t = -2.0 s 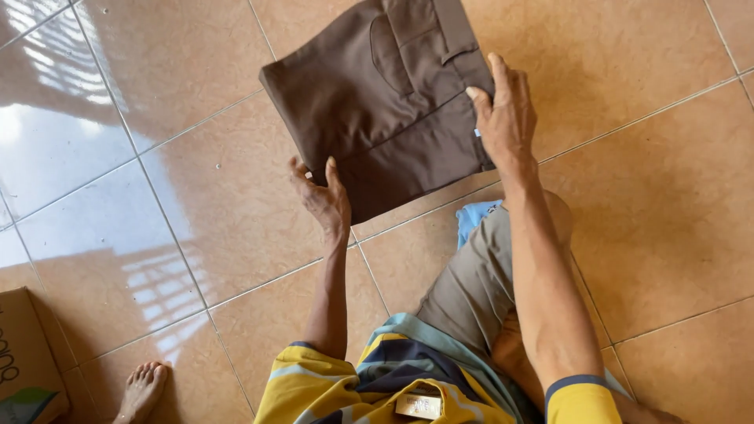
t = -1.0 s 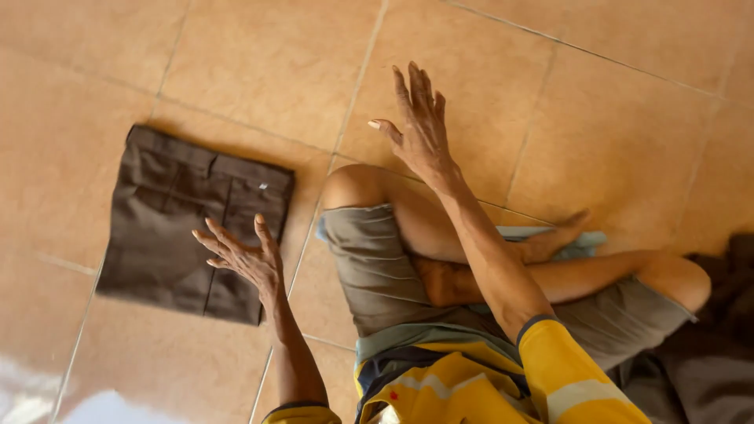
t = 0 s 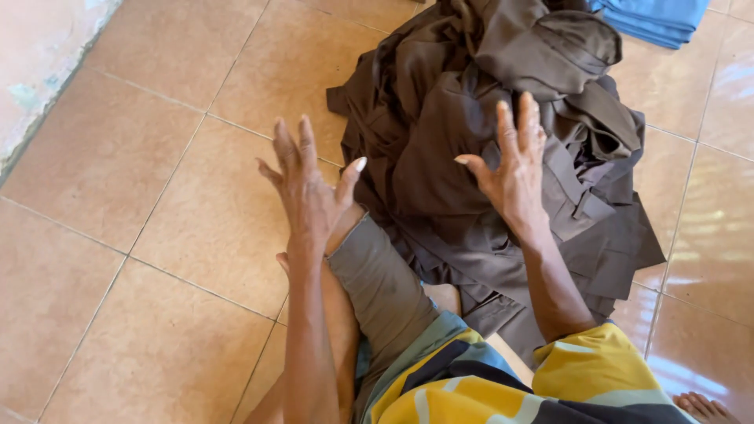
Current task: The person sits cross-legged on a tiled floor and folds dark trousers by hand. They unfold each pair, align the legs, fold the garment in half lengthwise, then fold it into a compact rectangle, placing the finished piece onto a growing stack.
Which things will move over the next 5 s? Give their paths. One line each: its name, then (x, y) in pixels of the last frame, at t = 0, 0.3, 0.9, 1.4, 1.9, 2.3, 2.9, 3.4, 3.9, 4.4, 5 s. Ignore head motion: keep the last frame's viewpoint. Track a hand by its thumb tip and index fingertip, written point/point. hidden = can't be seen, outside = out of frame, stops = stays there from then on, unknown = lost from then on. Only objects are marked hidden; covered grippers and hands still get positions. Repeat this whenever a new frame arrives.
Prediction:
loose dark brown trousers: (530, 65) (530, 65) (532, 77) (352, 138) (377, 146) (282, 184) (215, 324) (205, 340) (128, 399) (198, 318) (165, 363)
left hand: (366, 162)/(302, 117) (468, 142)/(429, 77) (507, 108)/(441, 69) (301, 222)/(297, 202) (208, 260)/(221, 252) (92, 396)/(104, 400) outside (211, 418)/(194, 422) (28, 378)/outside (271, 356)/(233, 360) (199, 403)/(146, 417)
right hand: (456, 158)/(505, 103) (523, 101)/(660, 54) (482, 182)/(490, 174) (376, 250)/(387, 204) (387, 166)/(379, 132) (271, 205)/(275, 184) (250, 328)/(214, 281) (242, 324)/(232, 311) (212, 390)/(204, 410) (242, 352)/(235, 318) (245, 314)/(255, 273)

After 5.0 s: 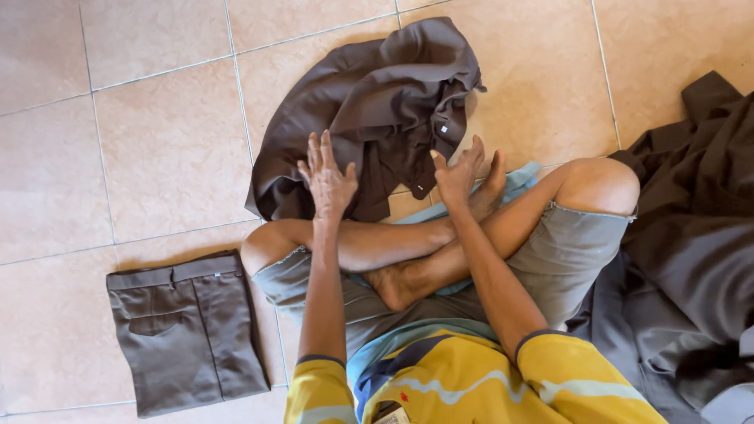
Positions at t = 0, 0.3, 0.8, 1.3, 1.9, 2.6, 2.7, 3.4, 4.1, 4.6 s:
loose dark brown trousers: (365, 115) (362, 116) (355, 119) (352, 125) (351, 132) (358, 135) (358, 136) (352, 138) (352, 142) (372, 142)
left hand: (349, 167)/(321, 133) (356, 156)/(354, 154) (351, 173)/(329, 131) (386, 191)/(383, 149) (370, 157)/(377, 160) (397, 179)/(396, 167) (404, 185)/(387, 165) (411, 184)/(405, 165) (300, 172)/(311, 176) (277, 162)/(288, 165)
right hand: (431, 152)/(473, 134) (442, 155)/(446, 153) (448, 143)/(453, 137) (405, 215)/(408, 217) (398, 234)/(402, 225) (430, 172)/(433, 157) (420, 179)/(428, 164) (421, 183)/(414, 175) (414, 180)/(406, 167) (496, 136)/(494, 128)

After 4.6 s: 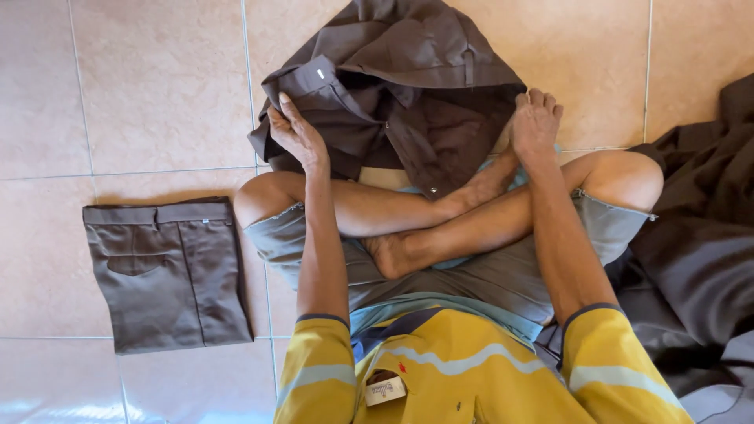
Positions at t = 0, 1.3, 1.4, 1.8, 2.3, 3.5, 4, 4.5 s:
loose dark brown trousers: (389, 94) (413, 83) (415, 78) (428, 68) (430, 69) (361, 72) (397, 66) (414, 69)
left hand: (282, 102)/(293, 108) (450, 82)/(450, 67) (423, 58)/(417, 44) (484, 93)/(495, 68) (488, 99)/(504, 82) (415, 44)/(405, 63) (265, 98)/(282, 114) (245, 127)/(259, 134)
right hand: (521, 107)/(520, 98) (465, 144)/(465, 110) (479, 131)/(484, 102) (495, 119)/(501, 111) (496, 119)/(500, 110) (382, 158)/(379, 154) (515, 95)/(524, 83) (521, 106)/(534, 113)

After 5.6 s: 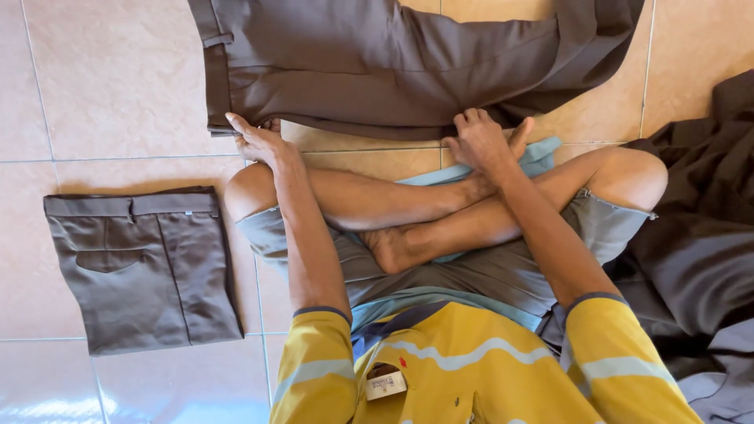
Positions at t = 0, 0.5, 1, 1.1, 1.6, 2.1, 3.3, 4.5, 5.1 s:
loose dark brown trousers: (401, 71) (399, 65) (408, 71) (409, 72) (419, 58) (431, 53) (370, 80) (391, 55) (376, 64)
left hand: (230, 117)/(246, 120) (230, 119)/(245, 122) (228, 118)/(243, 123) (228, 119)/(242, 123) (287, 95)/(225, 113) (420, 86)/(433, 76) (197, 58)/(193, 36) (357, 119)/(352, 88) (316, 79)/(300, 67)
right hand: (449, 140)/(460, 125) (475, 115)/(481, 108) (470, 120)/(476, 115) (456, 133)/(471, 123) (481, 92)/(479, 84) (465, 94)/(460, 86) (501, 99)/(519, 97) (515, 95)/(519, 91) (552, 62)/(570, 71)

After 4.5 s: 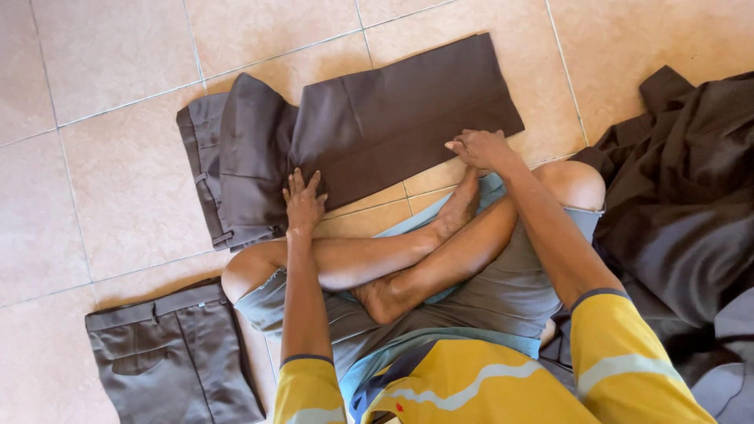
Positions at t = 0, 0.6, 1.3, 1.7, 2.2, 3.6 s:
loose dark brown trousers: (342, 139) (333, 148) (324, 157) (324, 159) (318, 156) (297, 163)
left hand: (327, 195)/(317, 171) (285, 172)/(271, 166) (269, 183)/(262, 183) (273, 180)/(267, 182) (337, 189)/(295, 164) (351, 207)/(362, 190)
right hand: (452, 145)/(459, 139) (483, 109)/(505, 111) (484, 125)/(497, 126) (488, 122)/(500, 127) (489, 120)/(496, 120) (451, 116)/(454, 117)

